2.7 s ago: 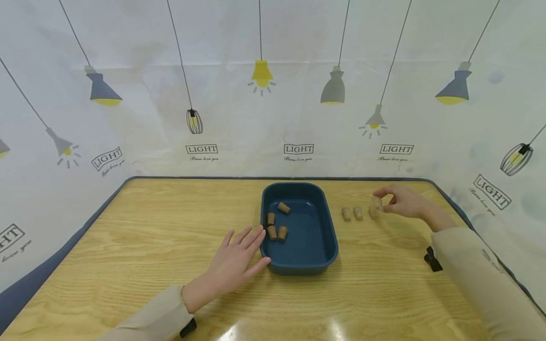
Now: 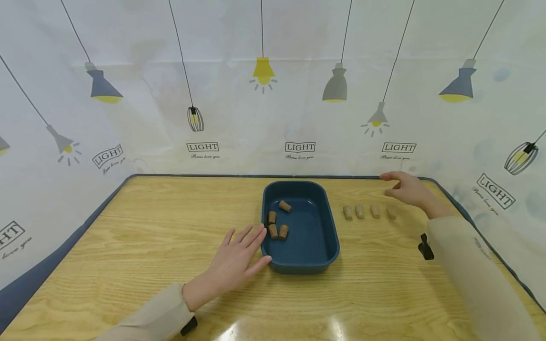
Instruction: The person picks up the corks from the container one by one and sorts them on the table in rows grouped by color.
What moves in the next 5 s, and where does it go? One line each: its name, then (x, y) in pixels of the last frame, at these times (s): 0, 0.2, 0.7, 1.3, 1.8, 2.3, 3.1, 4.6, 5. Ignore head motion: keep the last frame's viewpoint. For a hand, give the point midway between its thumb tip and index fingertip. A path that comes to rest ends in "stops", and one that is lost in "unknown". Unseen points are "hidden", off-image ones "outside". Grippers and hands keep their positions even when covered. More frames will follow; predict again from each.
dark brown cork: (285, 206) (285, 206) (285, 206) (285, 206) (285, 206) (285, 206) (285, 206) (286, 191) (299, 196)
right hand: (376, 184) (358, 175) (314, 171) (283, 186) (282, 195) (284, 200) (285, 205) (286, 191) (298, 196)

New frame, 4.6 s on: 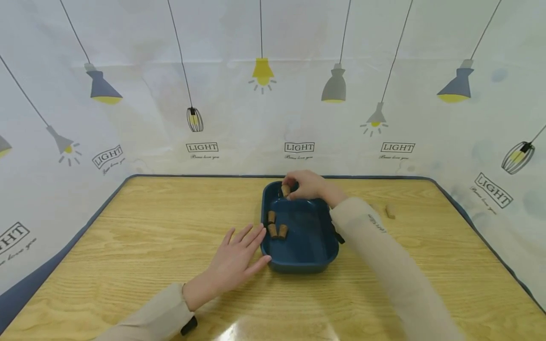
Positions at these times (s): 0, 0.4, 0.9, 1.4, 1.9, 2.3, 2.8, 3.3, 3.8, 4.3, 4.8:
dark brown cork: (286, 190) (299, 196) (312, 201) (335, 209) (347, 223) (350, 228) (352, 233) stops
right hand: (286, 191) (297, 196) (310, 202) (333, 208) (345, 220) (347, 226) (349, 230) (350, 228) (333, 201) (295, 187) (272, 195)

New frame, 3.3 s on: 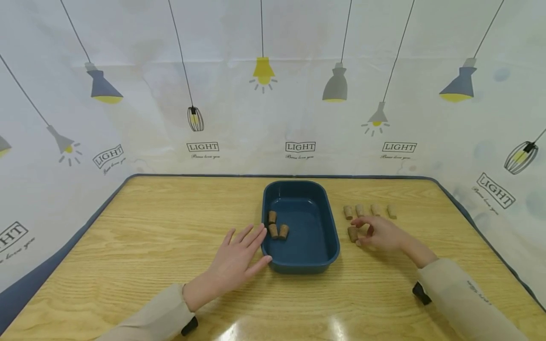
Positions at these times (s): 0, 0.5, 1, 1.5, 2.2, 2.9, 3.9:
dark brown cork: (272, 217) (272, 217) (272, 217) (272, 217) (272, 217) (273, 216) (277, 204)
right hand: (351, 229) (334, 201) (296, 187) (272, 195) (272, 209) (271, 213) (275, 203)

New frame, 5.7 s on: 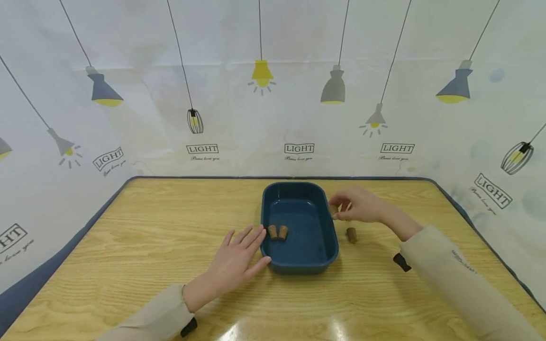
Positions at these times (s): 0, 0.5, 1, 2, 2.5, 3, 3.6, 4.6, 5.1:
dark brown cork: (334, 210) (356, 221) (366, 229) (367, 234) stops
right hand: (328, 209) (351, 218) (360, 226) (362, 230) (357, 215) (328, 194) (286, 195) (273, 214) (277, 225)

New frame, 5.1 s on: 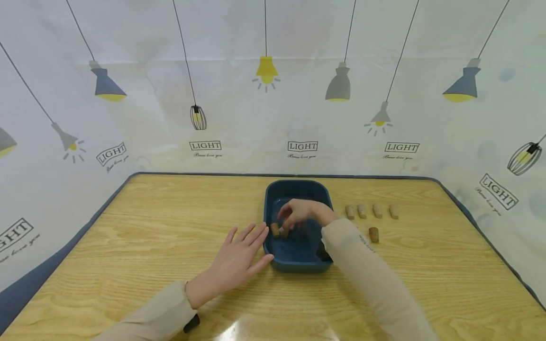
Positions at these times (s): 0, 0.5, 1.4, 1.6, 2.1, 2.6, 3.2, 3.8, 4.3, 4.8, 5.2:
dark brown cork: (285, 231) (285, 230) (285, 218) (284, 212) (290, 200) (308, 198) (333, 201) (360, 207) (379, 215) (390, 224) (389, 230)
right hand: (280, 223) (281, 227) (283, 216) (282, 210) (288, 198) (303, 197) (329, 201) (355, 206) (371, 212) (382, 221) (382, 227)

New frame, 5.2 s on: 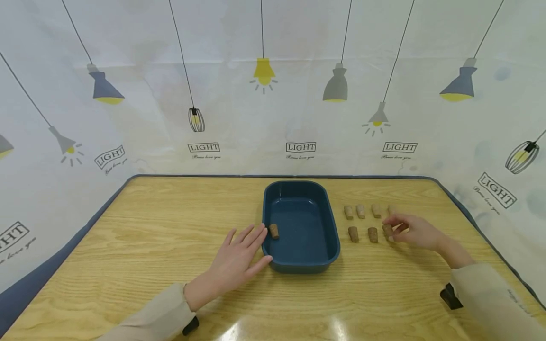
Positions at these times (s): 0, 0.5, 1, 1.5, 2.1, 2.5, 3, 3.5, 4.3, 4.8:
right hand: (381, 227) (379, 227) (380, 229) (376, 209) (322, 194) (292, 198) (278, 206) (275, 220) (274, 229) (276, 226)

